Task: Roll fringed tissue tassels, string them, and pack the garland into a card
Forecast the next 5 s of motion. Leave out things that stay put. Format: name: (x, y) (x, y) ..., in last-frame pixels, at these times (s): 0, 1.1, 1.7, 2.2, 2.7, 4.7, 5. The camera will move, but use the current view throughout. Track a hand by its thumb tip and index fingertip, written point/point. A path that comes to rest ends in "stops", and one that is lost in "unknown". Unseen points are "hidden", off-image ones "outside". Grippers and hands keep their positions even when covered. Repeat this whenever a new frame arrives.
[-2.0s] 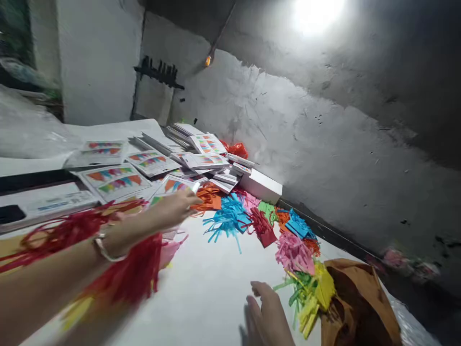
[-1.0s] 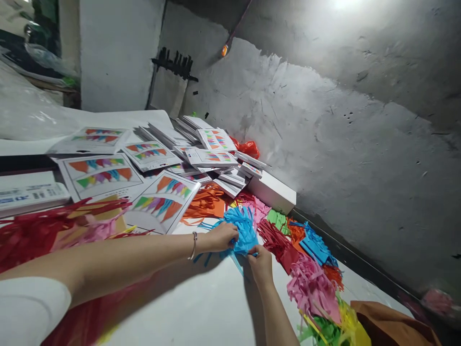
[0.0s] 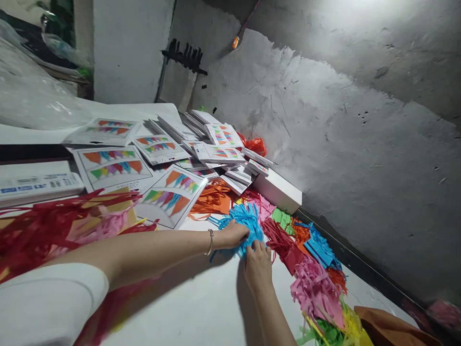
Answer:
blue fringed tissue tassel: (247, 227) (251, 227) (252, 229) (252, 228) (250, 224) (280, 337) outside
right hand: (251, 255)/(244, 254) (252, 250)/(253, 252) (254, 248)/(257, 248) (253, 245)/(256, 245) unknown

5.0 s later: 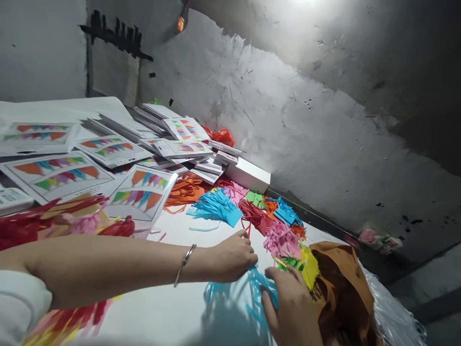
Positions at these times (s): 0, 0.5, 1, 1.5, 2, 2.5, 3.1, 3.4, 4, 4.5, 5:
blue fringed tissue tassel: (249, 296) outside outside outside outside outside outside outside outside outside outside
left hand: (246, 270)/(247, 276) (259, 275)/(240, 309) outside outside outside unknown
right hand: (269, 282)/(261, 275) outside outside outside outside outside outside outside outside outside outside

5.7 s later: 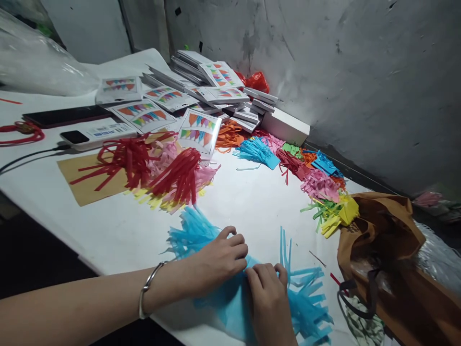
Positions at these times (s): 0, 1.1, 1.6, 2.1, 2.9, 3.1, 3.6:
blue fringed tissue tassel: (249, 267) (245, 268) (245, 270) (247, 277) (255, 278) (252, 270) (257, 246)
blue fringed tissue tassel: (234, 304) (234, 304) (234, 304) (234, 304) (234, 304) (234, 304) (260, 308)
left hand: (239, 265)/(235, 270) (236, 262)/(232, 269) (238, 262)/(235, 269) (236, 265)/(233, 271) (246, 268)/(239, 274) (245, 262)/(237, 270) (243, 297)/(242, 299)
right hand: (255, 278)/(246, 277) (256, 277)/(245, 283) (254, 275)/(244, 279) (267, 291)/(255, 287) (265, 278)/(257, 283) (261, 278)/(250, 279) (281, 255)/(273, 260)

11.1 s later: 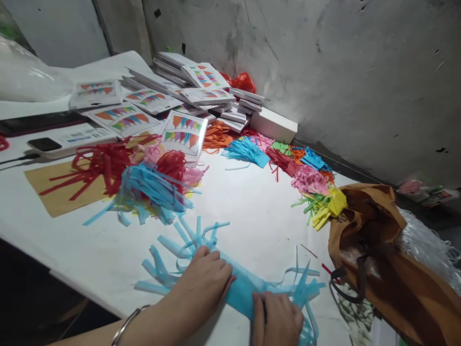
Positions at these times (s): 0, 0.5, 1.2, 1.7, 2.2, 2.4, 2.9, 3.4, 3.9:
blue fringed tissue tassel: (243, 288) (247, 289) (241, 287) (239, 281) (238, 284) (232, 287) (240, 292) (234, 290) (240, 296)
left hand: (230, 274)/(222, 290) (230, 266)/(225, 275) (225, 283)/(221, 293) (227, 258)/(221, 268) (226, 278)/(227, 278) (223, 281)/(219, 292) (224, 275)/(222, 282) (228, 282)/(224, 291) (227, 291)/(223, 294)
right hand: (258, 292)/(256, 305) (267, 286)/(267, 279) (250, 305)/(242, 302) (262, 281)/(258, 289) (247, 293)/(239, 292) (244, 296)/(234, 300) (263, 290)/(259, 297) (244, 294)/(235, 297) (261, 301)/(255, 299)

